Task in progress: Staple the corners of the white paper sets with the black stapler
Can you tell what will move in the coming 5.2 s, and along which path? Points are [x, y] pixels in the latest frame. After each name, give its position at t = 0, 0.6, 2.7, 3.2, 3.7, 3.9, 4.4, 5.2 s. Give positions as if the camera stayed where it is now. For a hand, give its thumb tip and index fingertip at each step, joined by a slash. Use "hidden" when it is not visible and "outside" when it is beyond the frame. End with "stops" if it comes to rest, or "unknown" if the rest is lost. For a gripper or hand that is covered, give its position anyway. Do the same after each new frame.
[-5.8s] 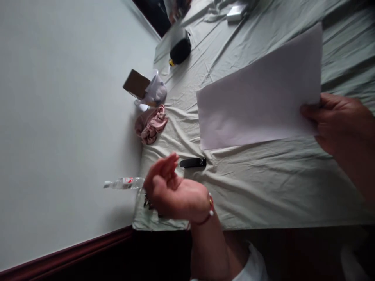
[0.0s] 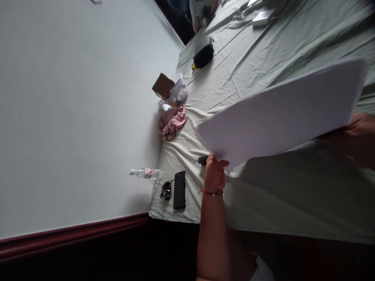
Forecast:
stack of white paper sheets: [281, 117] [269, 121] hidden hidden [282, 106] [271, 115] [261, 126] [263, 128]
left hand: [229, 160]/[224, 151] [231, 161]/[223, 151] [208, 171]/[220, 157] [214, 169]/[224, 157] [210, 153]/[213, 149] [203, 149]/[208, 149] [217, 155]/[212, 155] [215, 155]/[210, 159]

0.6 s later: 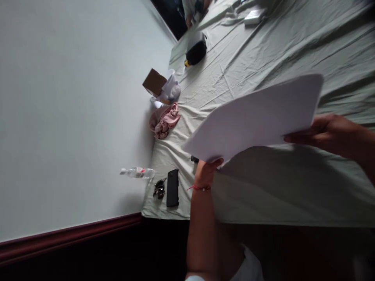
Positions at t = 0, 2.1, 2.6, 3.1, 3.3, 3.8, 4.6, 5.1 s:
stack of white paper sheets: [258, 119] hidden hidden [270, 105] [260, 113] [250, 124] stops
left hand: [222, 159]/[215, 148] [201, 169]/[212, 154] [207, 166]/[216, 155] [202, 151]/[206, 147] [195, 147]/[201, 147] [209, 153]/[204, 153] [207, 152]/[202, 157] [209, 154]/[204, 160]

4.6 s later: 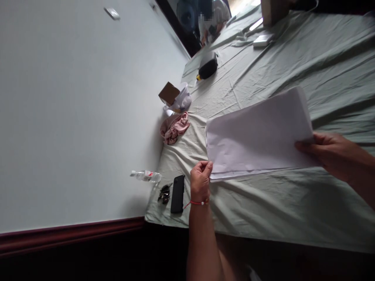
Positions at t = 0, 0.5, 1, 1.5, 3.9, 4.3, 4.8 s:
stack of white paper sheets: [260, 138] [260, 138] [259, 139] [256, 141] [279, 152] [264, 140] [268, 140]
left hand: [215, 161]/[209, 165] [217, 162]/[211, 168] [213, 161]/[208, 168] [216, 164]/[210, 159] [227, 176]/[221, 171] [229, 170]/[226, 162] [234, 176]/[228, 166]
right hand: [293, 148]/[291, 144] [292, 148]/[290, 144] [292, 148]/[290, 144] [293, 149]/[290, 150] [294, 160]/[293, 150] [292, 150]/[292, 148] [294, 156]/[296, 149]

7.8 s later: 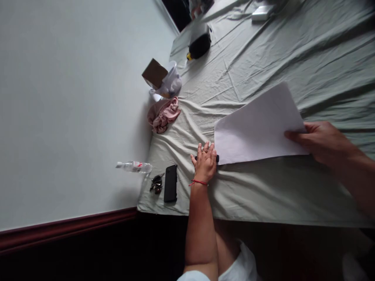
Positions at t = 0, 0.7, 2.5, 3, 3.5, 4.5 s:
stack of white paper sheets: hidden [268, 115] [267, 110] [268, 108] [265, 110] [274, 141]
left hand: [215, 151]/[217, 144] [191, 144]/[202, 144] [212, 146]/[211, 156] [200, 141]/[209, 146] [211, 143]/[210, 148] [211, 155]/[206, 147]

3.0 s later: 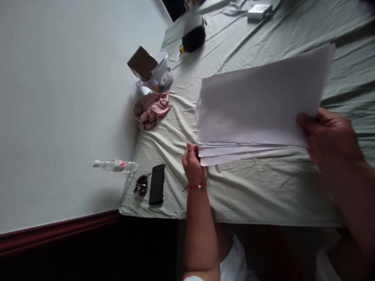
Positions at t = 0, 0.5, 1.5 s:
stack of white paper sheets: [261, 109] [258, 111] [266, 143]
left hand: [189, 141]/[199, 146] [201, 143]/[200, 148] [200, 157]/[196, 147]

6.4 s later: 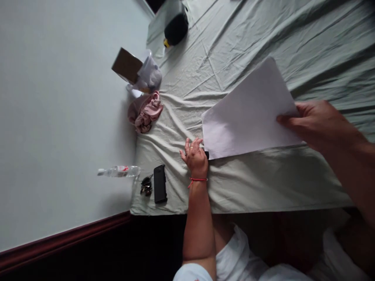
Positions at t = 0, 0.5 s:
left hand: [198, 150]/[204, 140] [186, 143]/[188, 140]

